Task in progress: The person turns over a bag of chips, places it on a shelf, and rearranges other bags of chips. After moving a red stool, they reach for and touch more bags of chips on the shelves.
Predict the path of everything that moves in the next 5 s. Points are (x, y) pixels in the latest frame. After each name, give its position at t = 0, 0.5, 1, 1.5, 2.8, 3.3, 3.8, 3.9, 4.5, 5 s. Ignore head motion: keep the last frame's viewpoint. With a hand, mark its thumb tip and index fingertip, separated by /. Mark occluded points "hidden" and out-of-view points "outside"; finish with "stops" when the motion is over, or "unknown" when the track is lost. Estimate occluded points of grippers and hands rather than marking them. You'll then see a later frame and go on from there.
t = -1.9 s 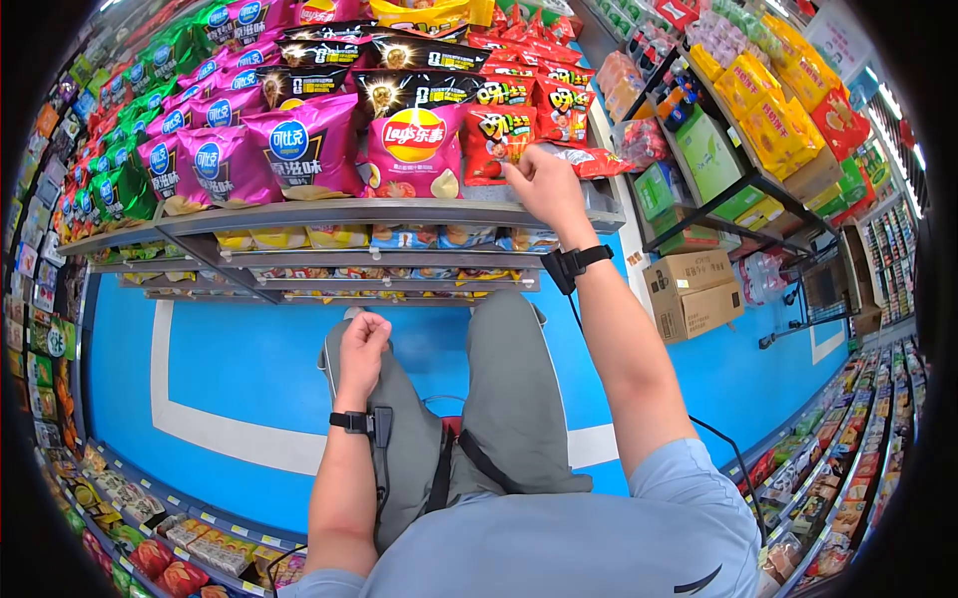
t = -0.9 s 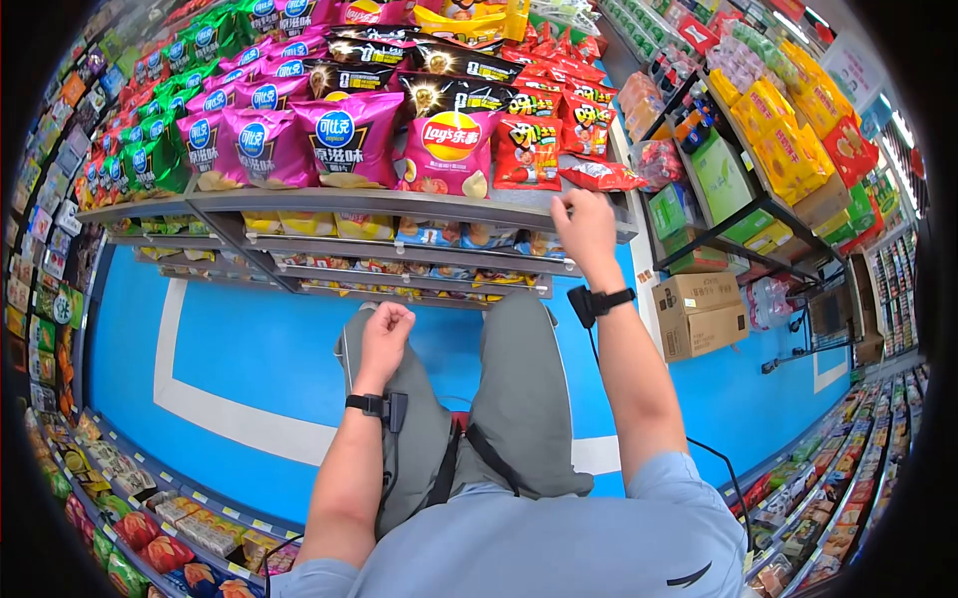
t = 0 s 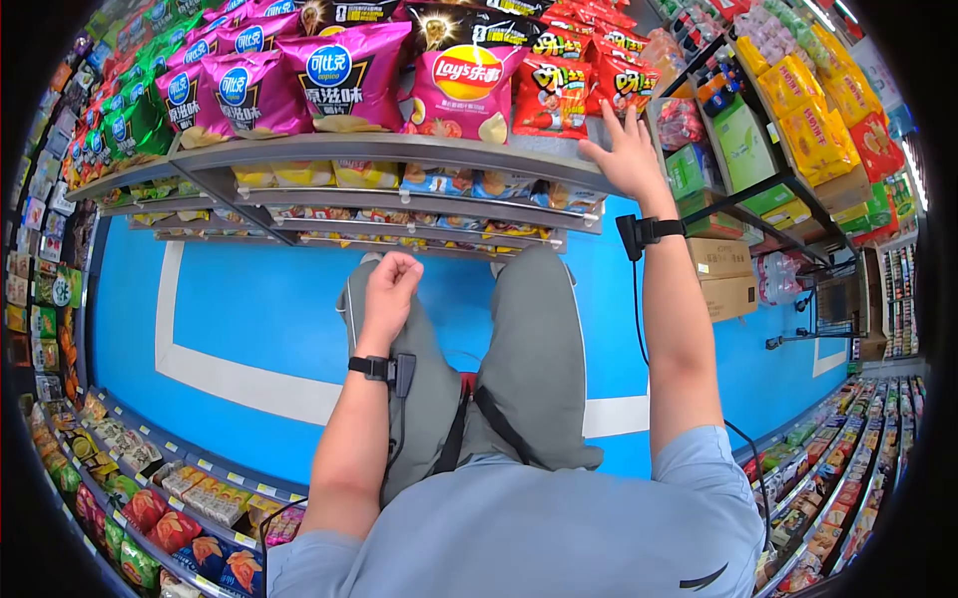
right hand: (583, 145)/(607, 102) (581, 146)/(608, 102) (604, 135)/(617, 139) (609, 138)/(615, 154) (610, 138)/(614, 151) (610, 137)/(615, 152) (610, 137)/(614, 152) (610, 137)/(615, 152) (610, 138)/(615, 151) (474, 224)/(486, 214)

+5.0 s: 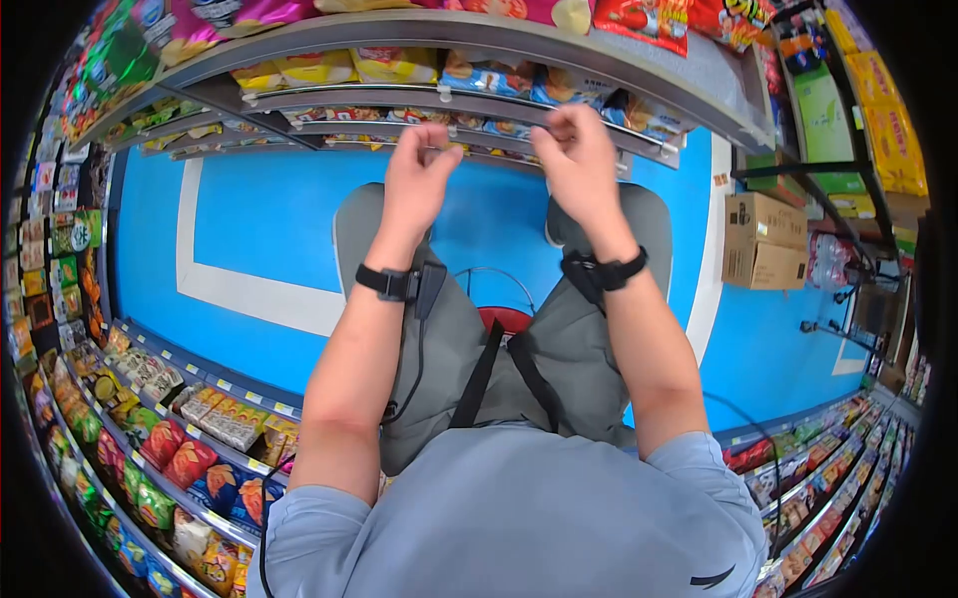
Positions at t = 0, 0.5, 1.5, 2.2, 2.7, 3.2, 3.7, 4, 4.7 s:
left hand: (460, 152)/(452, 140) (496, 87)/(474, 42) (485, 85)/(471, 48) (497, 114)/(468, 70) (491, 82)/(465, 56) (499, 80)/(464, 53) (498, 75)/(465, 54) (496, 71)/(465, 52) (455, 57)/(457, 56)
right hand: (534, 135)/(550, 124) (490, 126)/(529, 63) (479, 105)/(499, 55) (505, 133)/(529, 84) (501, 119)/(519, 80) (508, 96)/(518, 78) (508, 89)/(525, 72) (506, 83)/(522, 76) (524, 72)/(521, 79)

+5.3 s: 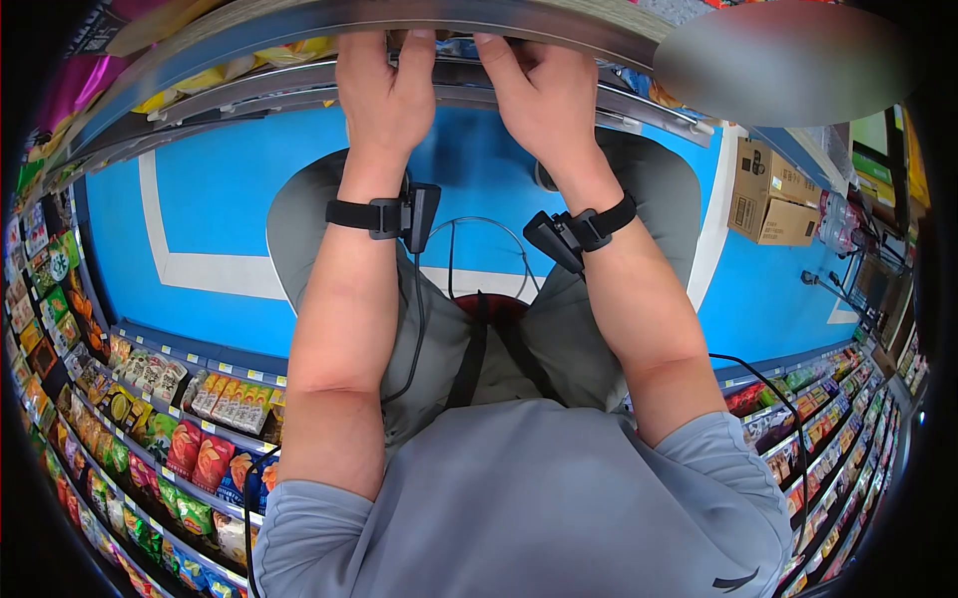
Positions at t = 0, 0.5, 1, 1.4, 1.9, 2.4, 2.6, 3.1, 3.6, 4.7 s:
light blue chip bag: (454, 45) (455, 46) (506, 49) (484, 46) (455, 44) (426, 43) stops
light blue chip bag: (661, 88) (661, 88) (661, 88) (611, 77) (609, 73) (604, 69) (668, 102) (684, 104) stops
left hand: (414, 23)/outside (427, 28)/(421, 5) (482, 31)/(451, 7) (599, 70)/(578, 28) (588, 62)/(569, 29) (590, 73)/(561, 34) (532, 201)/(524, 124) (380, 345)/(384, 334) (407, 355)/(412, 359) (415, 356)/(420, 348)
right hand: (481, 38)/(493, 29) (481, 41)/(493, 30) (531, 88)/(542, 76) (641, 62)/(642, 53) (646, 61)/(644, 44) (638, 78)/(653, 55) (650, 104)/(660, 88) (574, 266)/(595, 288) (531, 296)/(568, 314) (497, 297)/(535, 317)

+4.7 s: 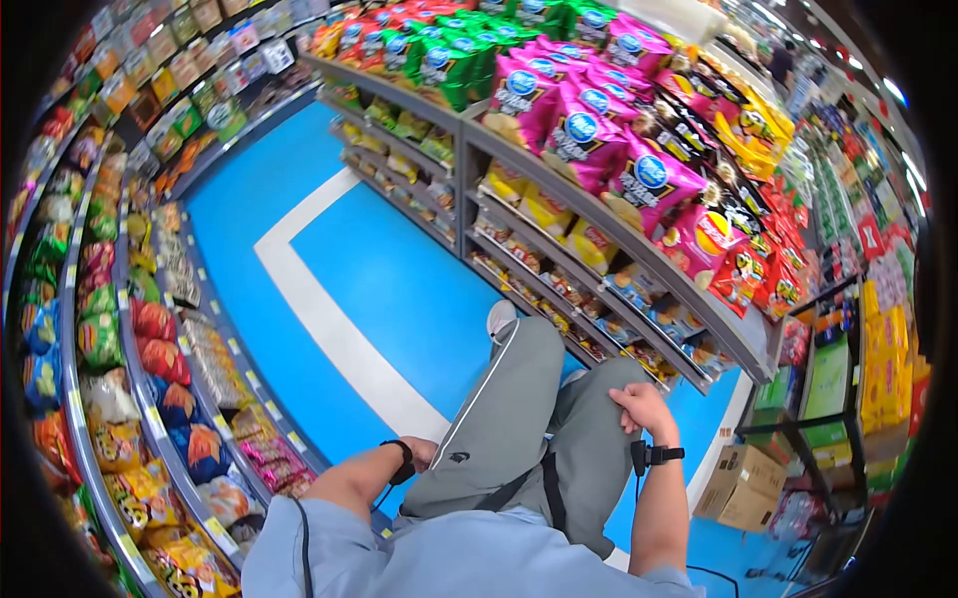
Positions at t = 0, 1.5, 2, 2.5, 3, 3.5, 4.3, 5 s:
red round stool: hidden (534, 450) (475, 431) (405, 402) (331, 365) (304, 206) (285, 216) (290, 223)
left hand: (442, 472)/(445, 472) (459, 464)/(458, 466) (467, 462)/(461, 469) (455, 492)/(445, 504) (292, 353)/(287, 363) (287, 236)/(294, 244) (271, 241)/(256, 232) (298, 220)/(297, 202)
right hand: (613, 392)/(625, 410) (618, 376)/(628, 393) (549, 325)/(563, 331) (549, 319)/(560, 307) (513, 308)/(531, 316) (437, 264)/(463, 282) (371, 192)/(384, 203) (321, 82)/(326, 94)

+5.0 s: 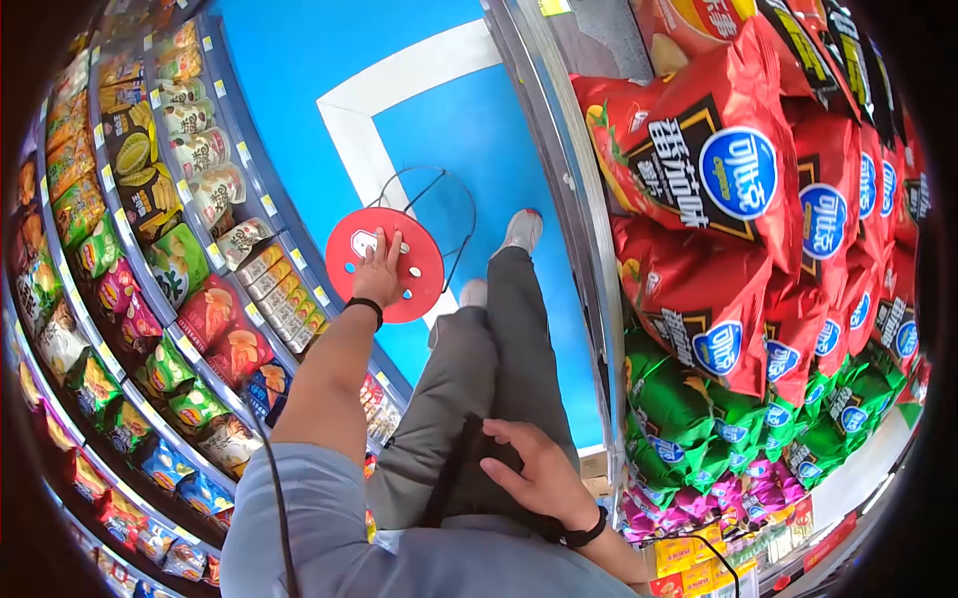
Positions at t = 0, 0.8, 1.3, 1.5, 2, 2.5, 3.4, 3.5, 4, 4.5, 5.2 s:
red round stool: (385, 265) (404, 277) (414, 262) (423, 256) stops
left hand: (400, 287)/(396, 231) (341, 211)/(336, 209) (333, 162)/(334, 156) (369, 135)/(370, 129) (345, 114)/(351, 104) (344, 123)/(334, 127) (437, 111)/(400, 125) (439, 111)/(402, 125) (446, 113)/(406, 127) (441, 115)/(401, 130) (436, 116)/(398, 133)
right hand: (486, 466)/(491, 425) (444, 252)/(467, 200) (432, 236)/(443, 209) (477, 276)/(489, 252) (454, 356)/(465, 341) (445, 329)/(463, 308) (556, 270)/(569, 269) (554, 270)/(572, 270) (569, 279)/(590, 285) (577, 272)/(590, 278) (542, 233)/(578, 219)

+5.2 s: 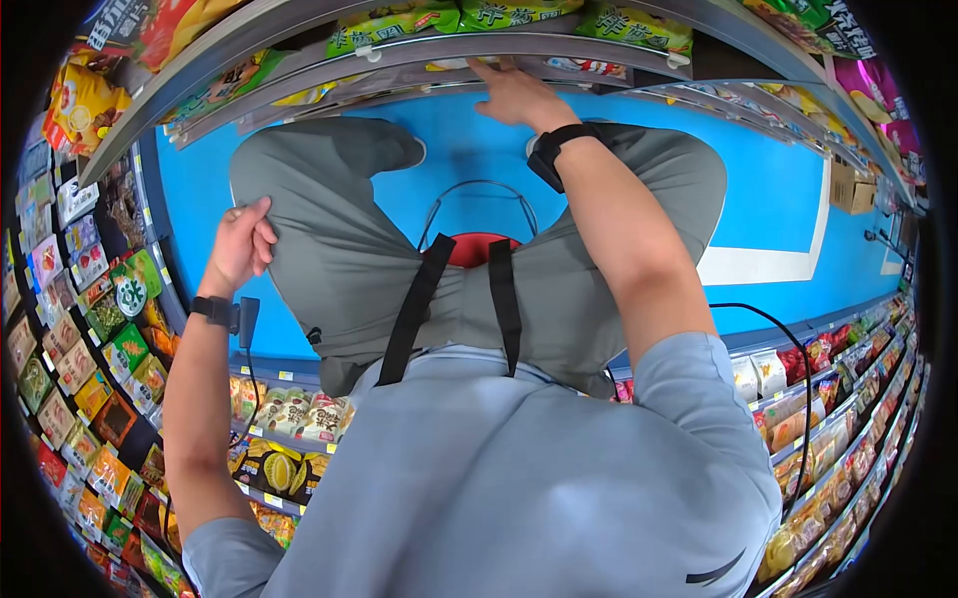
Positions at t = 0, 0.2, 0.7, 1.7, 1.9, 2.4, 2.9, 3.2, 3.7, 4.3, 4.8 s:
lime green snack bag: (519, 12) (519, 12) (519, 12) (519, 12) (517, 9) (499, 19) (493, 20) (478, 16) (494, 19) (467, 24) (485, 24)
lime green snack bag: (392, 28) (392, 28) (392, 28) (392, 28) (392, 28) (401, 22) (411, 25) (378, 32) (367, 35) (346, 43) (364, 39)
left hand: (263, 196)/(267, 239) (260, 201)/(265, 242) (258, 204)/(264, 245) (262, 201)/(266, 245) (330, 165)/(305, 138) (381, 28)/outside (401, 22)/outside (334, 23)/(319, 10) (320, 23)/(320, 10) (301, 40)/(306, 35) (279, 3)/outside
right hand: (481, 104)/(474, 57) (475, 103)/(468, 59) (462, 97)/(458, 59) (428, 89)/(427, 68) (495, 44)/(499, 12) (539, 21)/outside outside (511, 11)/outside outside outside outside

